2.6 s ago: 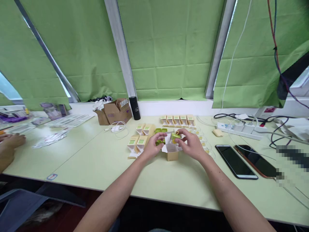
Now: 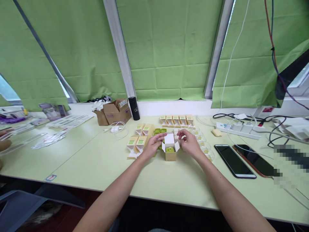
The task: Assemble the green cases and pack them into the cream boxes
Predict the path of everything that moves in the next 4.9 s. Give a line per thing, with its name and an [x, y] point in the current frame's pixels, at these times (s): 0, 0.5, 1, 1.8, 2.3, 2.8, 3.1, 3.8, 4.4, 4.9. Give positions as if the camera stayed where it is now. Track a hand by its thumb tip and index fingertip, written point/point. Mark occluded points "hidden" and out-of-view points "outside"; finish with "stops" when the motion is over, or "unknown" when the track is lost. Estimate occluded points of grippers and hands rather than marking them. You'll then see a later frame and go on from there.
left hand: [163, 143]/[168, 135] [167, 144]/[167, 136] [168, 146]/[167, 136] [167, 146]/[167, 136] [167, 145]/[164, 136] [167, 145]/[168, 141] [166, 146]/[167, 144] [164, 145]/[166, 146] [166, 150]/[167, 150] [166, 150]/[166, 151]
right hand: [181, 141]/[177, 137] [180, 143]/[176, 135] [176, 144]/[174, 134] [173, 145]/[174, 134] [172, 145]/[173, 135] [173, 145]/[172, 136] [176, 144]/[173, 139] [175, 150]/[175, 148] [175, 151]/[175, 150] [176, 152]/[176, 152]

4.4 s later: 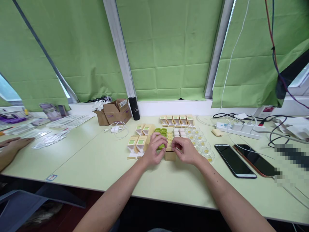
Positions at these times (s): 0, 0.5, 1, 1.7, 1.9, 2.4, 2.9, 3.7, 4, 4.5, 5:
cream cardboard box: [170, 154] [171, 154] [170, 154] [170, 154] [170, 153] [170, 151] [171, 150] [172, 151] [172, 151] [174, 151] [166, 127]
left hand: [166, 150]/[167, 150] [166, 150]/[166, 151] [166, 150]/[166, 151] [167, 149]/[166, 153] [167, 147]/[166, 151] [164, 142]/[166, 143] [167, 144]/[170, 140] [164, 144]/[165, 148] [165, 145]/[168, 142] [174, 156]/[179, 146] [165, 130]/[170, 120]
right hand: [176, 151]/[176, 150] [176, 152]/[176, 152] [175, 152]/[176, 152] [176, 153]/[178, 153] [175, 149]/[177, 152] [178, 153]/[169, 140] [173, 154]/[167, 139] [180, 147]/[172, 135] [186, 142]/[178, 131] [186, 140]/[179, 129] [184, 137]/[180, 128]

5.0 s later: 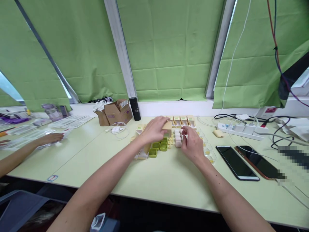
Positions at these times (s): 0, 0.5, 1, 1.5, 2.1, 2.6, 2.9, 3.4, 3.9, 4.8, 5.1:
cream cardboard box: [167, 128] [158, 119] [158, 120] [159, 120] [158, 121] [158, 120] stops
left hand: [166, 131]/[171, 121] [157, 120]/[158, 114] [155, 122]/[157, 117] [156, 123]/[157, 117] [154, 123]/[157, 119] [157, 126]/[159, 123] [159, 126]/[159, 122] unknown
right hand: [185, 138]/[181, 129] [183, 138]/[179, 131] [182, 138]/[177, 131] [182, 139]/[177, 131] [181, 139]/[176, 131] [180, 140]/[175, 133] [175, 144]/[171, 142] [172, 152]/[168, 153] [170, 154]/[168, 155] [161, 163]/[155, 154] [163, 162]/[160, 160]

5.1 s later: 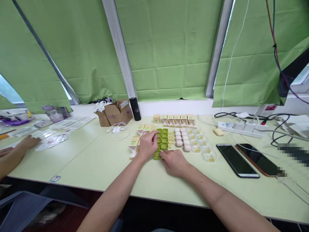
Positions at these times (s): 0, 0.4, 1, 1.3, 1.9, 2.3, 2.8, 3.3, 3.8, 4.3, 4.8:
green plastic case shell: [157, 155] [163, 147] [171, 135] [172, 135] [172, 137] [172, 135] [171, 136] [170, 137] [173, 136] [170, 139] [166, 134]
left hand: [155, 136]/[160, 133] [158, 137]/[161, 135] [168, 140]/[168, 128] [170, 139]/[172, 128] [168, 141]/[170, 132] [168, 139]/[170, 131] [167, 135]/[168, 134] [166, 135]/[166, 140] [168, 140]/[167, 141] [167, 142]/[173, 133] [166, 139]/[163, 130]
right hand: [164, 161]/[161, 159] [169, 150]/[167, 151] [177, 139]/[173, 140] [178, 139]/[174, 137] [175, 141]/[178, 129] [174, 139]/[176, 131] [173, 142]/[173, 130] [171, 142]/[172, 133] [175, 141]/[174, 133] [171, 141]/[172, 134] [175, 144]/[171, 146]

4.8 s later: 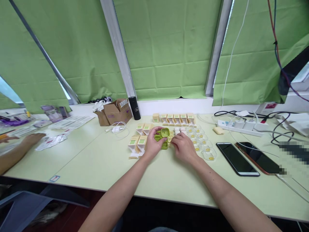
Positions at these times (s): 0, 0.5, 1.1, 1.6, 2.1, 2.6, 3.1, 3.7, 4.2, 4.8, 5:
green plastic case shell: [165, 133] [167, 134] [166, 133] [164, 133] [166, 133] [167, 135] [167, 135] [168, 135] [170, 137] stops
small pale yellow piece: hidden hidden [169, 145] [172, 143] [177, 134] [181, 134] [177, 133] [175, 134] [173, 135] [172, 138] [173, 138]
left hand: [165, 138]/[163, 129] [168, 139]/[165, 130] [166, 138]/[163, 130] [165, 138]/[162, 129] [165, 139]/[163, 130] [166, 140]/[166, 131] [167, 140]/[166, 131] [168, 141]/[167, 132] [170, 143]/[170, 133] [171, 143]/[172, 134] [171, 143]/[173, 134]
right hand: [174, 143]/[170, 145] [172, 149]/[168, 151] [173, 149]/[169, 150] [173, 143]/[170, 144] [178, 131]/[176, 132] [182, 128]/[183, 135] [178, 132]/[178, 131] [173, 136]/[176, 133] [176, 137]/[172, 136] [176, 138]/[171, 138] [175, 139]/[172, 140]

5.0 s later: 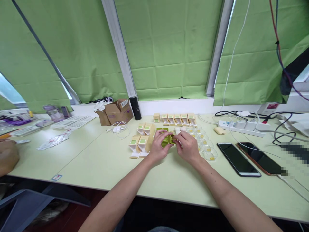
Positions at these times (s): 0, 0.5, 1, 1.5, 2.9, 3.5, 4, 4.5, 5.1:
left hand: [172, 143]/[173, 134] [172, 143]/[174, 134] [172, 144]/[174, 135] [170, 141]/[171, 132] [172, 137]/[169, 138] stops
right hand: [176, 139]/[173, 140] [176, 139]/[173, 141] [177, 139]/[173, 142] [177, 141]/[172, 133] stops

